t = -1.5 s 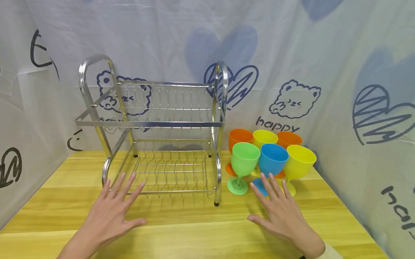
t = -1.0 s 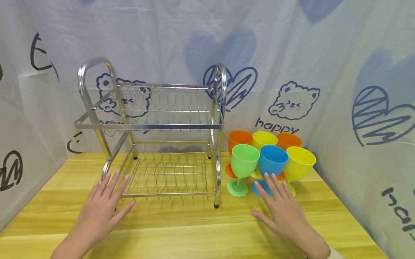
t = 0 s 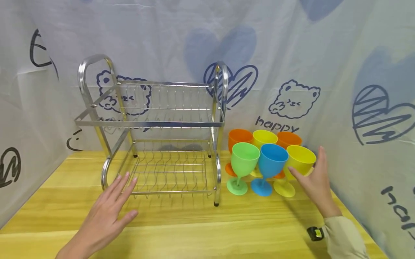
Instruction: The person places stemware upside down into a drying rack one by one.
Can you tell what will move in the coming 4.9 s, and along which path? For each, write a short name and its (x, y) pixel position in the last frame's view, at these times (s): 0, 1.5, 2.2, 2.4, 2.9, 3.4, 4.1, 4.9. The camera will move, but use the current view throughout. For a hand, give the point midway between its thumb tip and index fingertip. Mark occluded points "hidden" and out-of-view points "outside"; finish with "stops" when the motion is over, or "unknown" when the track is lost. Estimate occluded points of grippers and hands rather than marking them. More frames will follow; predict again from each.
yellow plastic goblet: (298, 164) (308, 163) (294, 160) (284, 162) (257, 175) (236, 185) (213, 202) (210, 207)
left hand: (141, 190) (144, 192) (147, 190) (149, 190) (156, 189) (170, 192) (196, 193) (201, 200)
right hand: (298, 155) (306, 158) (291, 157) (281, 161) (253, 171) (232, 182) (209, 198) (206, 203)

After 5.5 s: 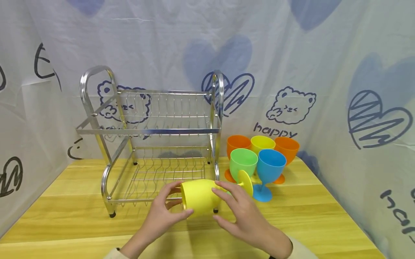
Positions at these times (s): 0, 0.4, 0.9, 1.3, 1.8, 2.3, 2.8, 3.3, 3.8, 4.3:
yellow plastic goblet: (204, 196) (201, 183) (198, 182) (202, 182) (202, 179) (214, 165) (222, 135) (211, 103) (193, 81) (155, 75)
left hand: (189, 192) (180, 183) (179, 179) (184, 181) (184, 176) (154, 180) (90, 148) (92, 119) stops
right hand: (209, 198) (221, 201) (217, 181) (211, 175) (208, 171) (218, 159) (224, 131) (214, 102) (195, 81) (160, 74)

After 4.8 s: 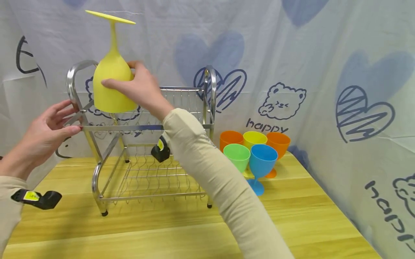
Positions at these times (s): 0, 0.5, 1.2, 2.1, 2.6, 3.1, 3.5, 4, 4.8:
yellow plastic goblet: (114, 75) (99, 84) (109, 97) (109, 100) (112, 105) stops
left hand: (84, 115) (82, 115) (83, 115) (82, 115) (84, 119) (74, 133) (86, 156) (118, 168) (133, 175)
right hand: (119, 77) (104, 89) (113, 102) (114, 96) (121, 79) (203, 98) (245, 118) (262, 137) (267, 151)

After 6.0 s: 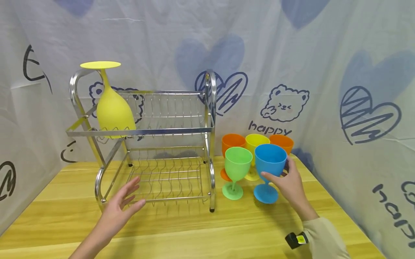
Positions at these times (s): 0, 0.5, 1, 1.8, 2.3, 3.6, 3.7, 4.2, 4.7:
blue plastic goblet: (270, 165) (252, 170) (229, 182) (193, 201) (189, 206) (186, 184) (187, 185) (194, 186) (213, 152)
left hand: (144, 184) (149, 183) (163, 189) (183, 192) (186, 195) (165, 180) (168, 182) (174, 182) (131, 160)
right hand: (268, 160) (249, 166) (226, 177) (192, 198) (189, 201) (204, 180) (202, 179) (202, 174) (218, 146)

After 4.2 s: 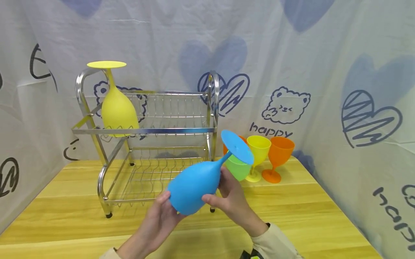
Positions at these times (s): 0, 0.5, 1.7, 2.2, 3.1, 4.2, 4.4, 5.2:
blue plastic goblet: (197, 184) (216, 151) (182, 98) (171, 93) (155, 100) (153, 105) stops
left hand: (176, 181) (135, 158) (88, 119) (92, 119) (91, 118) (92, 119) (85, 119) (95, 159)
right hand: (205, 174) (220, 146) (186, 95) (175, 88) (158, 100) (153, 101) (157, 97) (213, 125)

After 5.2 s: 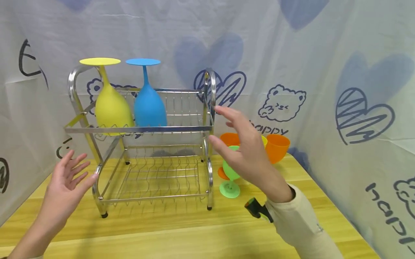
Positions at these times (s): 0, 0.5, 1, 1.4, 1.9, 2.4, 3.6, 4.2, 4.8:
green plastic goblet: (230, 168) (230, 168) (230, 168) (234, 163) (234, 163) (236, 165) (203, 179) (189, 193) (188, 185)
left hand: (89, 159) (119, 168) (136, 170) (142, 172) (143, 173) (144, 174) (171, 178) (184, 185) (175, 179)
right hand: (211, 124) (247, 145) (240, 157) (238, 159) (235, 163) (237, 164) (205, 178) (190, 190) (197, 184)

